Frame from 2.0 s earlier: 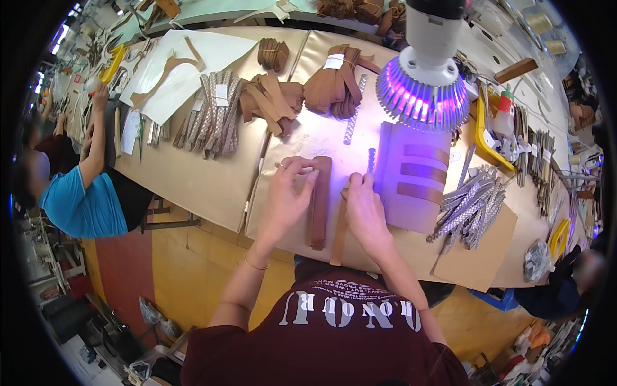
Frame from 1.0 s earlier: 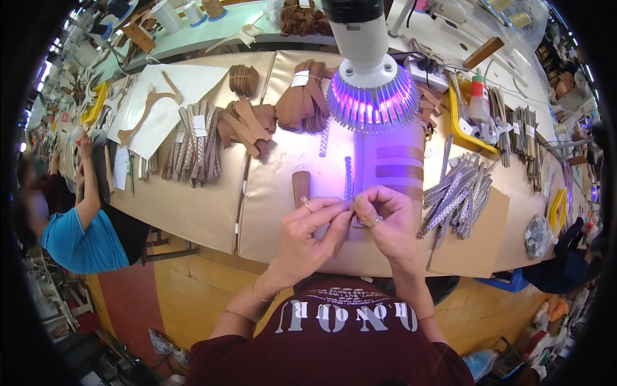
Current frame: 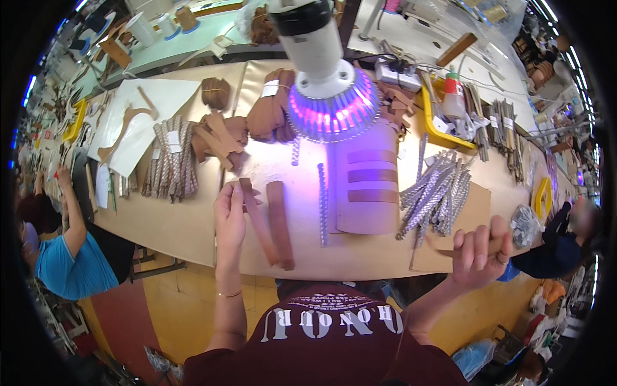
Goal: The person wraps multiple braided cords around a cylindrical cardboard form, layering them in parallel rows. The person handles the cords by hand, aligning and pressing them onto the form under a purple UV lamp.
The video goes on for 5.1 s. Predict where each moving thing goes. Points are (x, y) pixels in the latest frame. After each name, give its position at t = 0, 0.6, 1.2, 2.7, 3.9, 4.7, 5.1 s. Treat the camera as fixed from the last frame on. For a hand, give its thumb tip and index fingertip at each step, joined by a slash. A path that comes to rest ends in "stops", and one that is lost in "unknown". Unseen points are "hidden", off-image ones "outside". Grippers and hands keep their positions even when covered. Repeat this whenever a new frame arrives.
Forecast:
brown leather strip: (468, 251) (368, 230) (372, 180) (371, 138) stops
brown leather strip: (257, 220) (270, 205) hidden (303, 211) (371, 213) stops
left hand: (240, 185)/(246, 180) (361, 230)/(362, 210) (328, 175)/(323, 158) (295, 204)/(294, 199) (326, 220)/(320, 210) (348, 214)/(351, 207) (421, 227)/(427, 207)
right hand: (509, 232)/(497, 239) (380, 219)/(362, 212) (418, 187)/(421, 156) (316, 241)/(311, 216) (399, 214)/(407, 213) (446, 209)/(448, 212) (451, 233)/(454, 227)

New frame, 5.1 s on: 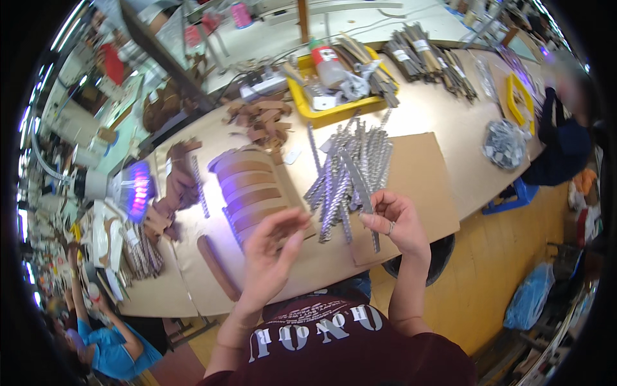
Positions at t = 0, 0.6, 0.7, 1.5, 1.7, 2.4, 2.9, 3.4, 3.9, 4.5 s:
silver braided cord: (361, 193) (316, 240) (325, 272) (294, 268) stops
left hand: (298, 234)/(298, 211) (298, 259)/(307, 236) (315, 284)/(325, 264) (329, 291)/(321, 268) (326, 290)/(322, 270) (329, 287)/(323, 269) (321, 284)/(324, 269) (324, 283)/(323, 268) (338, 289)/(326, 272) (341, 287)/(325, 270)
right hand: (360, 218)/(366, 208) (329, 245)/(325, 225) (335, 265)/(331, 252) (336, 263)/(341, 256) (336, 268)/(341, 259) (342, 266)/(333, 260) (345, 268)/(332, 258) (328, 265)/(315, 255) (335, 263)/(325, 257) (325, 265)/(316, 258)

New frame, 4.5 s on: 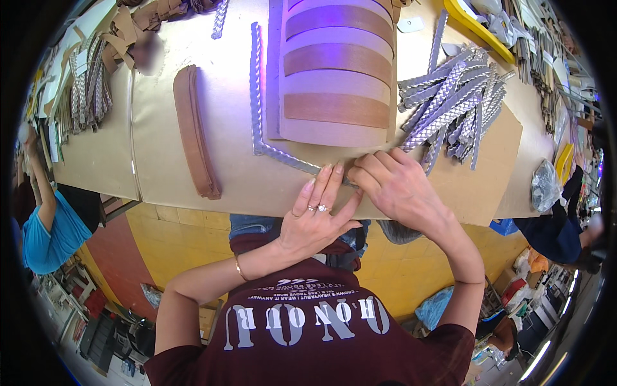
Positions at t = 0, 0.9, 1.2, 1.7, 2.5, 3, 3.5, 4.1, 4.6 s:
silver braided cord: (310, 169) (308, 165) (308, 166) (306, 167) (312, 171) (312, 172) (310, 171) (321, 166) (404, 156)
left hand: (357, 220)/(352, 191) (348, 216)/(351, 186) (346, 215)/(355, 184) (348, 226)/(340, 177) (346, 214)/(341, 175) (340, 210)/(349, 180) (332, 201)/(353, 180) (314, 198)/(295, 159) (342, 197)/(348, 184)
right hand: (364, 187)/(358, 172) (355, 184)/(370, 158) (365, 183)/(385, 169) (365, 181)/(386, 170) (373, 191)/(398, 187) (370, 189)/(392, 188) (373, 213)/(369, 183) (382, 200)/(373, 177) (434, 199)/(476, 177)

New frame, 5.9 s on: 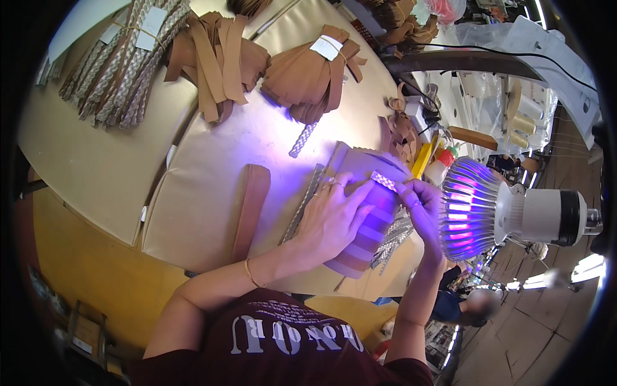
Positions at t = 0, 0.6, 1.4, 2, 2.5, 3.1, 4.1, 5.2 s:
silver braided cord: (390, 185) (390, 180) (389, 179) (393, 182) (391, 179) (379, 172) (393, 178) (389, 178)
left hand: (369, 205)/(371, 176) (370, 205)/(372, 176) (369, 202)/(367, 172) (365, 199)/(368, 169) (353, 190)/(356, 161) (348, 185)/(352, 153) (363, 205)/(383, 173) (368, 210)/(385, 178)
right hand: (402, 184)/(402, 197) (400, 179)/(400, 193) (398, 179)/(399, 193) (413, 193)/(414, 189) (398, 184)/(396, 191) (384, 180)/(380, 184) (397, 181)/(390, 184) (386, 175)/(369, 182)

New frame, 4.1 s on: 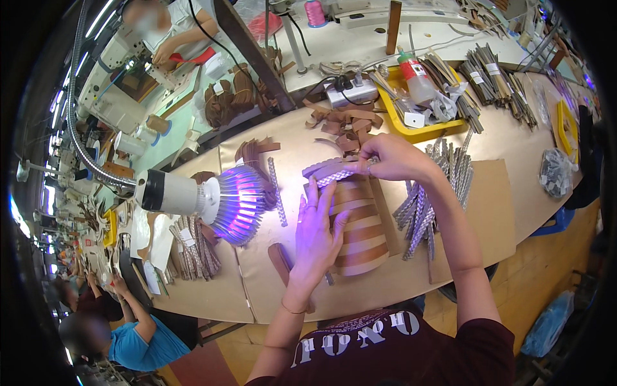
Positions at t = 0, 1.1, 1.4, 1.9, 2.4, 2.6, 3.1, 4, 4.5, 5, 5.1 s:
silver braided cord: (336, 177) (339, 178) (337, 179) (339, 180) (342, 169) (347, 165) (334, 166) stops
silver braided cord: hidden hidden hidden hidden hidden hidden hidden (470, 188) (477, 197) (438, 176) (408, 179)
left hand: (347, 213)/(330, 182) (348, 215)/(333, 184) (349, 217)/(332, 185) (352, 219)/(329, 179) (355, 196)/(328, 165) (359, 191)/(328, 163) (362, 282)/(337, 258) (375, 281)/(361, 262) (367, 289)/(356, 271) (357, 245)/(347, 221) (345, 227)/(333, 201)
right hand: (348, 171)/(368, 169) (352, 171)/(364, 183) (352, 175)/(367, 186) (353, 170)/(361, 181) (376, 162)/(383, 162) (433, 179)/(435, 179) (458, 216)/(458, 215) (467, 175)/(469, 181) (483, 177)/(482, 185) (453, 166)/(455, 160) (418, 179)/(423, 165)

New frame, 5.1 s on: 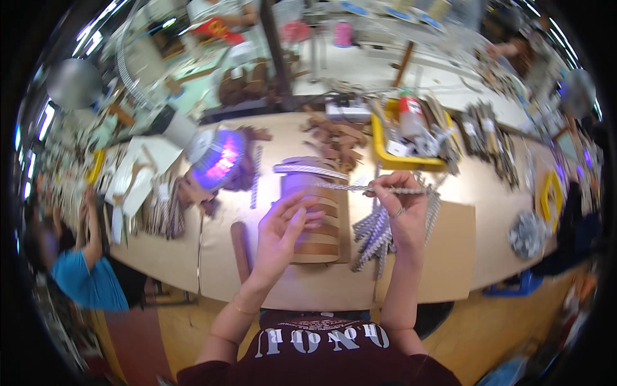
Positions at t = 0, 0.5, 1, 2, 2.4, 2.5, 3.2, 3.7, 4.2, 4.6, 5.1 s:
silver braided cord: (371, 189) (300, 189) (269, 228) (314, 192) (312, 193) (312, 193) (310, 192) (317, 192) (326, 191) (333, 191) (301, 193)
left hand: (305, 216)/(302, 192) (257, 199)/(255, 184) (262, 253)/(259, 230) (305, 222)/(301, 202) (306, 223)/(303, 205) (307, 223)/(304, 205) (298, 218)/(296, 202) (302, 216)/(299, 199) (303, 218)/(297, 199) (301, 219)/(295, 196) (296, 220)/(283, 192)
right hand: (380, 191)/(389, 181) (308, 189)/(319, 162) (274, 200)/(278, 178) (323, 187)/(324, 171) (319, 186)/(321, 169) (320, 186)/(322, 168) (321, 186)/(322, 167) (333, 186)/(333, 174) (321, 187)/(336, 183) (322, 189)/(338, 190) (312, 188)/(322, 188)

